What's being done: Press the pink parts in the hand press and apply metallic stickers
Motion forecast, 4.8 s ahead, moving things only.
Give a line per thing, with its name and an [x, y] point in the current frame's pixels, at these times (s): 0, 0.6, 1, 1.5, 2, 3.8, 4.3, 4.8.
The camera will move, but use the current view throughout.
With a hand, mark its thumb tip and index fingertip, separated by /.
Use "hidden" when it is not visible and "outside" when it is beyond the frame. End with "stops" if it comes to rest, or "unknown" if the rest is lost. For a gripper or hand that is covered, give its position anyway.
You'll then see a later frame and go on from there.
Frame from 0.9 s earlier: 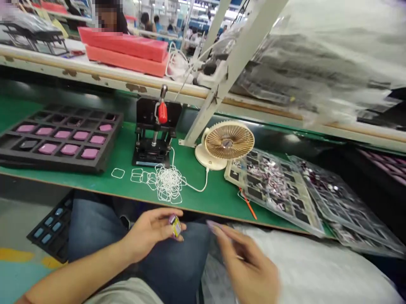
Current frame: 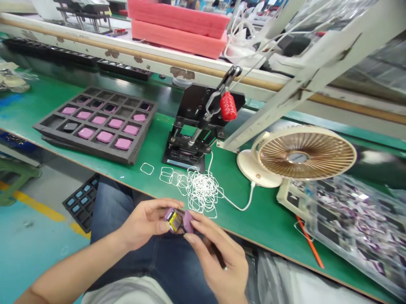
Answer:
purple back cover: [188, 222] [175, 221] [176, 217] [176, 216] [181, 216] [192, 150] hidden hidden
closed pink watch case: hidden hidden hidden hidden hidden [210, 169] [117, 112] [92, 102]
black tweezers: [219, 258] [198, 262] [188, 261] [188, 247] [200, 222] [218, 182] hidden hidden
left hand: [170, 227]/[177, 205] [173, 241]/[174, 209] [176, 233]/[177, 205] [173, 215]/[172, 205] [176, 211]/[187, 211] [187, 154]/[197, 151] [194, 161]/[195, 151] [190, 159]/[194, 154]
right hand: [187, 232]/[188, 221] [180, 234]/[175, 224] [180, 230]/[174, 221] [177, 226]/[175, 225] [186, 202]/[182, 221] [209, 175]/[208, 161] [124, 121]/[129, 118] [172, 50]/[174, 61]

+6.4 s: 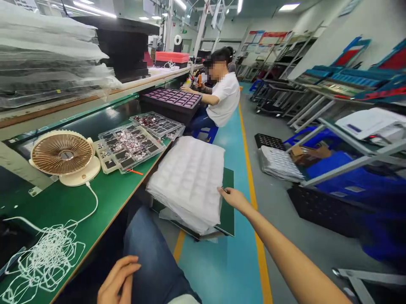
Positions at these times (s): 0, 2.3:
white plastic tray with foam sheet: [190, 176] [197, 170]
left hand: [135, 263]/[144, 262] [179, 182]/[178, 182]
right hand: [219, 188]/[226, 196] [223, 182]/[223, 188]

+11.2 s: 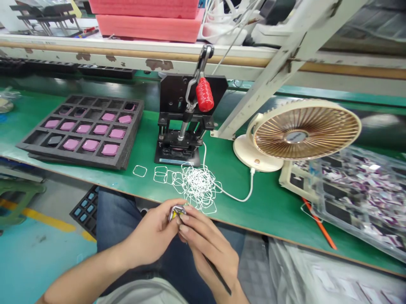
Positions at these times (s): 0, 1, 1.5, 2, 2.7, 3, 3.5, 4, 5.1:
purple watch body with yellow battery: [178, 213] [164, 179] [158, 165] [185, 207] [175, 229] [193, 233] [192, 238] [194, 241] [194, 216]
black tweezers: [216, 272] [240, 193] [334, 292] outside outside outside hidden hidden [230, 237]
small metallic sticker: hidden hidden hidden hidden hidden hidden hidden outside [201, 235]
left hand: [182, 217]/[188, 200] [172, 178]/[169, 168] [171, 171]/[164, 153] [191, 209]/[186, 186] [173, 219]/[177, 203] [190, 225]/[191, 214] [191, 225]/[193, 220] [192, 226]/[195, 223] [190, 219]/[189, 202]
right hand: [187, 234]/[179, 230] [214, 180]/[210, 175] [299, 253]/[274, 239] outside outside outside outside outside [209, 243]/[199, 247]

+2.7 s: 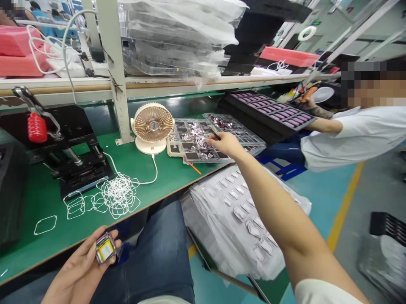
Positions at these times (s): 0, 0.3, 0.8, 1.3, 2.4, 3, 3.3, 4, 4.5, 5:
purple watch body with yellow battery: [105, 247] [114, 237] [115, 242] [119, 242] [101, 224] [95, 229] [103, 229] [142, 242] [148, 243] [139, 237]
purple back cover: hidden hidden hidden hidden hidden hidden hidden hidden [242, 196] [146, 223]
black tweezers: [215, 134] [224, 133] hidden hidden [132, 217] [124, 220] [127, 226] [241, 196] [247, 189] [165, 239]
small metallic sticker: hidden hidden hidden [215, 148] [113, 234] [105, 236] hidden hidden hidden hidden
left hand: [97, 241]/[101, 223] [106, 233]/[110, 222] [107, 232]/[114, 226] [111, 233]/[118, 227] [95, 230]/[96, 216] [95, 239]/[86, 227] [99, 239]/[93, 226] [135, 239]/[137, 229] [143, 237]/[142, 225] [138, 240]/[138, 222]
right hand: [207, 141]/[209, 142] [210, 138]/[213, 140] [214, 145]/[217, 146] [215, 147]/[218, 147] [114, 236]/[119, 244] [106, 231]/[110, 240] [108, 234]/[118, 232] [232, 192]/[234, 203] [240, 194]/[244, 194] [152, 232]/[149, 230]

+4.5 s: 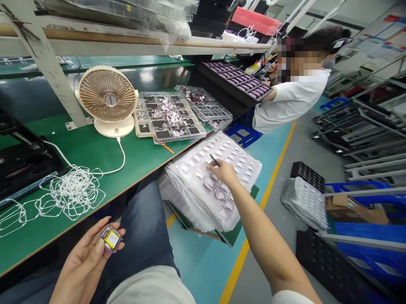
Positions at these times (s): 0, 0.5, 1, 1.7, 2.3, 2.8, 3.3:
purple watch body with yellow battery: [112, 238] [97, 237] [62, 257] [63, 254] [57, 252] [36, 254] outside
purple back cover: [210, 167] [106, 220] [79, 239] [68, 248] [58, 247] [35, 249] outside
black tweezers: [214, 160] [129, 231] [107, 244] [96, 270] [86, 247] hidden hidden
left hand: [103, 235]/[106, 219] [94, 243]/[96, 221] [64, 266]/[65, 237] [69, 266]/[61, 237] [46, 252]/[47, 238] [44, 266]/[35, 247] outside/[6, 191]
right hand: [208, 166]/[211, 165] [115, 227]/[108, 228] [85, 247]/[82, 242] [86, 250]/[68, 256] [66, 255]/[63, 237] [31, 256]/[57, 259] unknown

